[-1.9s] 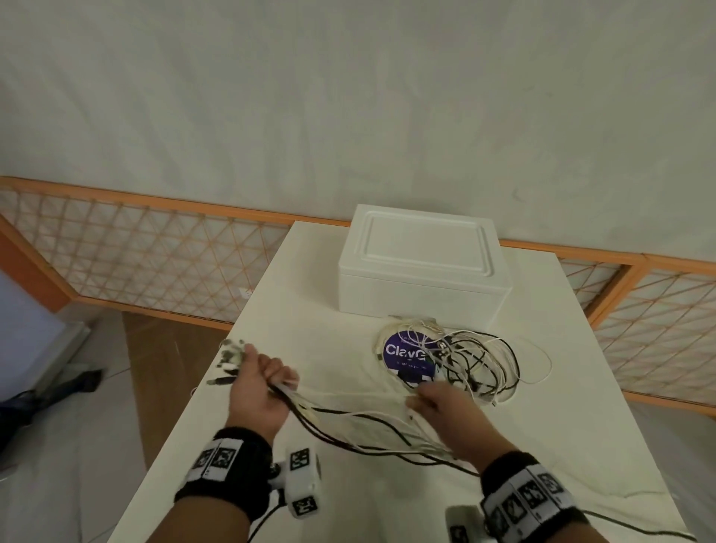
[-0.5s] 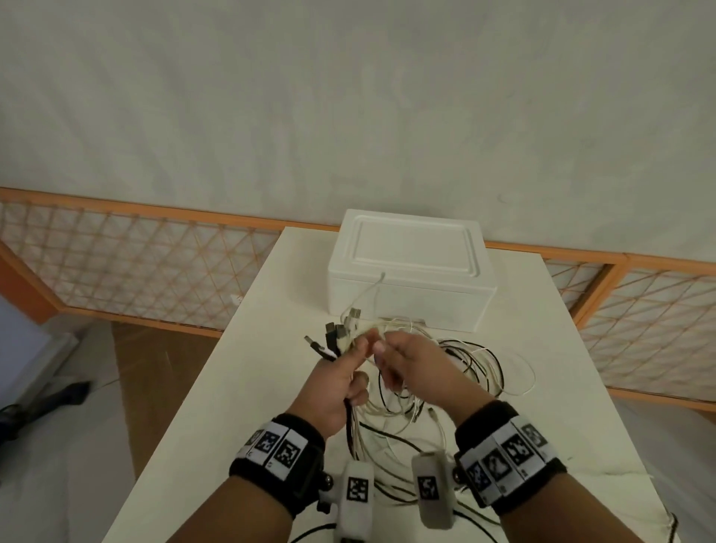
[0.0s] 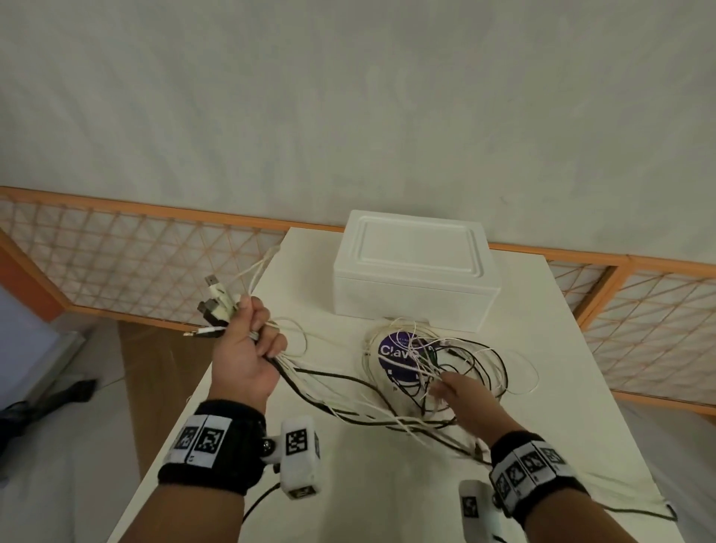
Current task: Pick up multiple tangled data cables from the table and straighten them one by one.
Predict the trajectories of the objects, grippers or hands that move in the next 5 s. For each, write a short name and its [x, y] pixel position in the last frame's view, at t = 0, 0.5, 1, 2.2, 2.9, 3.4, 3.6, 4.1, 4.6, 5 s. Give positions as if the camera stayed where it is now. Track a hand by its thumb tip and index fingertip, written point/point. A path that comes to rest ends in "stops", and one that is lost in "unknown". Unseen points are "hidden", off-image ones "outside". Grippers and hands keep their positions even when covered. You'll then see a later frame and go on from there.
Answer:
bundle of black and white data cables: [293, 378] [298, 427] [324, 443] [342, 462] [368, 459] [361, 463] [353, 435] [346, 464] [345, 457] [349, 457]
left hand: [244, 294]/[256, 307] [291, 332]/[320, 339] [316, 344]/[313, 385] [327, 394]/[328, 420] [371, 424]/[385, 427] [375, 421]/[380, 421] [330, 377]/[334, 407] [281, 407]/[285, 429] [330, 399]/[331, 421] [345, 398]/[347, 416]
right hand: [431, 384]/[442, 401] [605, 372]/[587, 356] [355, 396]/[348, 362] [414, 428]/[406, 380] [317, 408]/[307, 391] [326, 387]/[326, 384] [337, 429]/[344, 429] [495, 510]/[517, 508] [425, 399]/[438, 411] [404, 415]/[399, 413]

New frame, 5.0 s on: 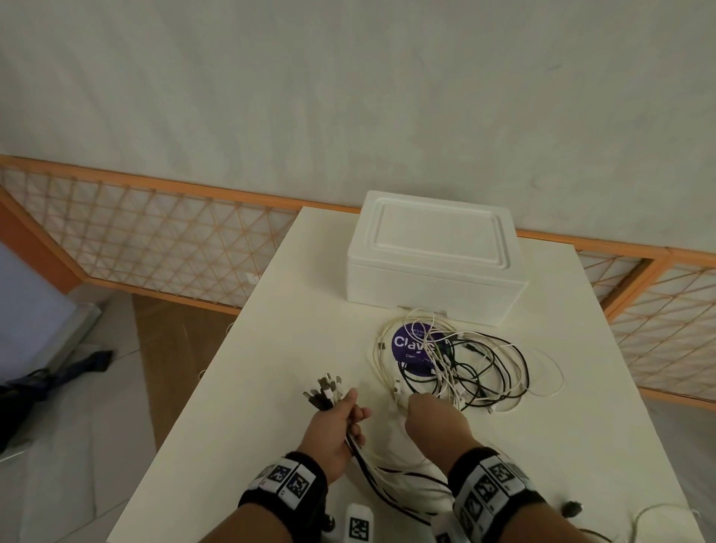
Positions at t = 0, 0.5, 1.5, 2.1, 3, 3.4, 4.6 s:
bundle of black and white data cables: [360, 457] [371, 460] [353, 450] [348, 457] [364, 424] [361, 423] [354, 418]
tangled pile of black and white cables: [456, 362] [456, 362] [448, 386] [414, 348] [388, 373] [389, 375] [389, 368]
left hand: [357, 393]/[359, 414] [378, 395]/[386, 399] [368, 388]/[373, 389] [375, 402]/[381, 397] [376, 351]/[386, 357] [378, 355]/[381, 360] [339, 341]/[334, 354]
right hand: [418, 414]/[413, 411] [371, 411]/[373, 407] [381, 422]/[373, 424] [423, 310]/[419, 315] [403, 378]/[372, 349] [408, 404]/[372, 355] [450, 384]/[435, 368]

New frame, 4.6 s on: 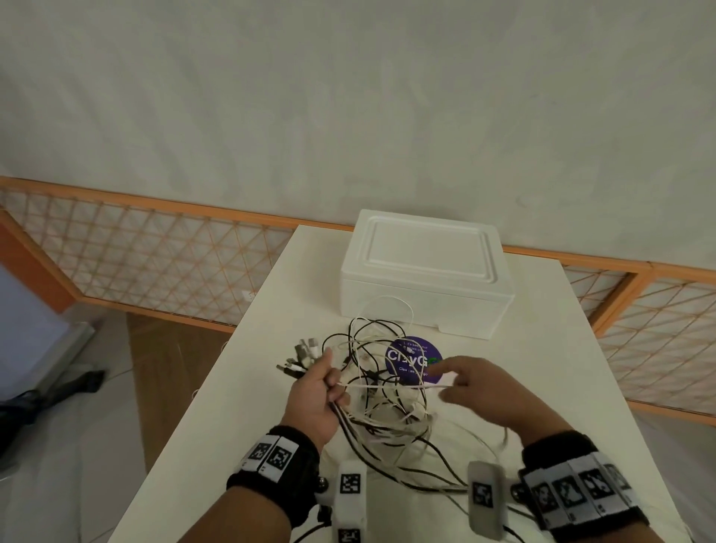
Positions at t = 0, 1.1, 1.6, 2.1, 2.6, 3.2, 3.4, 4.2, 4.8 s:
bundle of black and white data cables: [347, 429] hidden [334, 456] [309, 440] [300, 463] [293, 477] [322, 483] [268, 488] [293, 491]
tangled pile of black and white cables: [378, 375] [314, 376] stops
right hand: [439, 393]/[425, 378] [285, 414]/[288, 355] [281, 409]/[283, 343] [371, 415]/[412, 423] [566, 383]/[587, 420] [511, 413]/[514, 399] [322, 479]/[344, 409] outside/[526, 514] [334, 484]/[329, 478]

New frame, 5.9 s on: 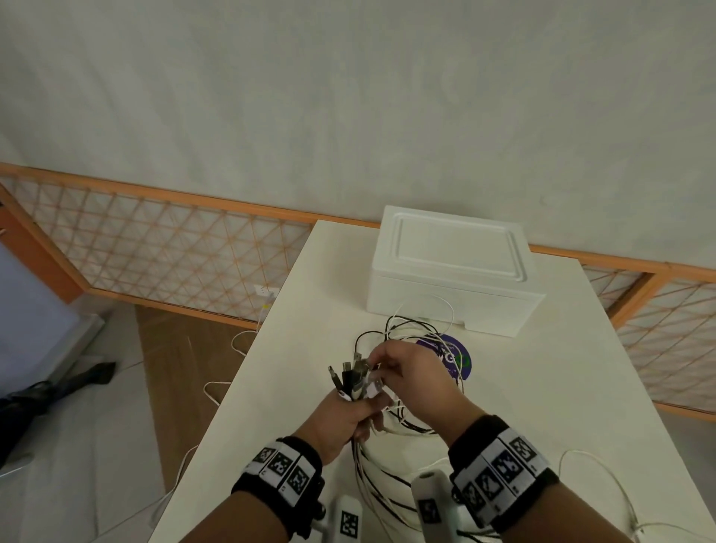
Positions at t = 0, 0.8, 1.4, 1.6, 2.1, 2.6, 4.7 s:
bundle of black and white data cables: [358, 453] [345, 417] [335, 448] [347, 454] [316, 457] [339, 476] [338, 467]
tangled pile of black and white cables: [414, 347] [414, 347] [414, 347] [414, 347] [426, 385] [416, 386] [416, 386]
left hand: [388, 397]/[385, 405] [312, 344]/[314, 374] [344, 362]/[354, 375] [377, 373]/[379, 392] [310, 363]/[314, 394] [366, 389]/[353, 413] [334, 372]/[328, 405]
right hand: [378, 373]/[369, 368] [404, 439]/[421, 438] [405, 366]/[418, 381] [379, 380]/[388, 386] [465, 345]/[460, 365] [388, 415]/[367, 379] [456, 396]/[476, 351]

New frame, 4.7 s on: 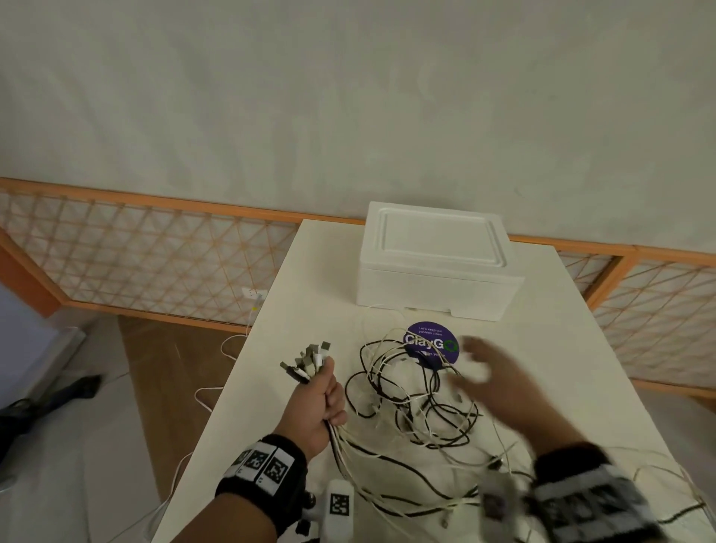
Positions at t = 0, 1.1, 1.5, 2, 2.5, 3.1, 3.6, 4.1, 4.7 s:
bundle of black and white data cables: [338, 448] [345, 429] [354, 428] [373, 443] [337, 479] [355, 462] [368, 434] [369, 433] [383, 422]
tangled pile of black and white cables: [412, 392] [412, 392] [412, 392] [412, 392] [412, 392] [399, 357] [396, 351] [396, 357] [395, 350]
left hand: [330, 359]/[325, 390] [292, 372]/[294, 394] [301, 374]/[318, 388] [325, 386]/[343, 396] [293, 420]/[305, 437] [340, 402]/[350, 409] [359, 374]/[364, 367] [359, 382]/[370, 372] [374, 365]/[388, 373]
right hand: [446, 372]/[462, 330] [495, 447]/[497, 448] [564, 484]/[548, 425] [422, 453]/[424, 457] [579, 474]/[561, 444] [406, 404]/[401, 404] [410, 391]/[403, 397] [415, 365]/[411, 373] [385, 392]/[394, 399]

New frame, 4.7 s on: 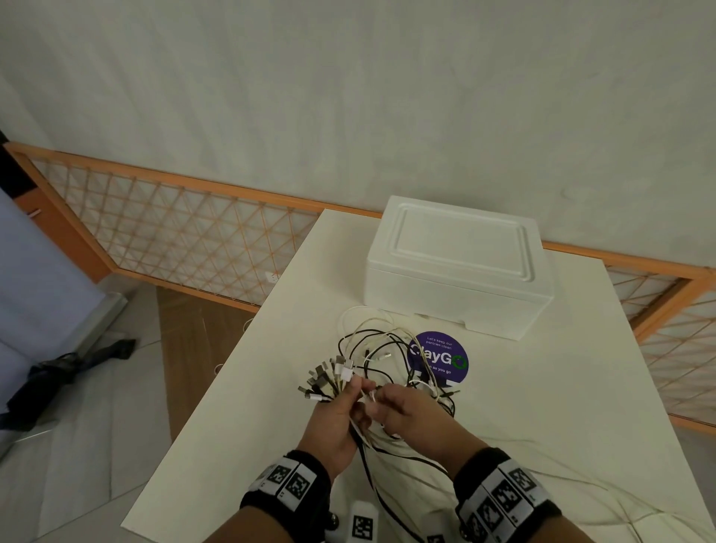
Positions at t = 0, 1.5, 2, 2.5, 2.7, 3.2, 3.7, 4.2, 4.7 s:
bundle of black and white data cables: [360, 442] [355, 445] [341, 431] [358, 442] [352, 443] [339, 445] [335, 430] [360, 446] [347, 438]
tangled pile of black and white cables: [386, 364] [377, 372] [387, 387] [374, 370] [376, 383] [382, 393] [382, 393] [373, 385] [367, 390]
left hand: [360, 378]/[374, 388] [368, 370]/[376, 372] [331, 356]/[342, 359] [355, 371]/[365, 375] [343, 364]/[353, 367] [333, 380]/[334, 388] [321, 373]/[314, 372] [359, 371]/[369, 372] [340, 368]/[346, 372]
right hand: [365, 410]/[376, 419] [380, 449]/[381, 449] [459, 481]/[442, 449] [375, 381]/[376, 380] [392, 402]/[396, 413] [471, 358]/[457, 355] [456, 455]/[466, 464] [375, 397]/[374, 381] [401, 397]/[389, 411]

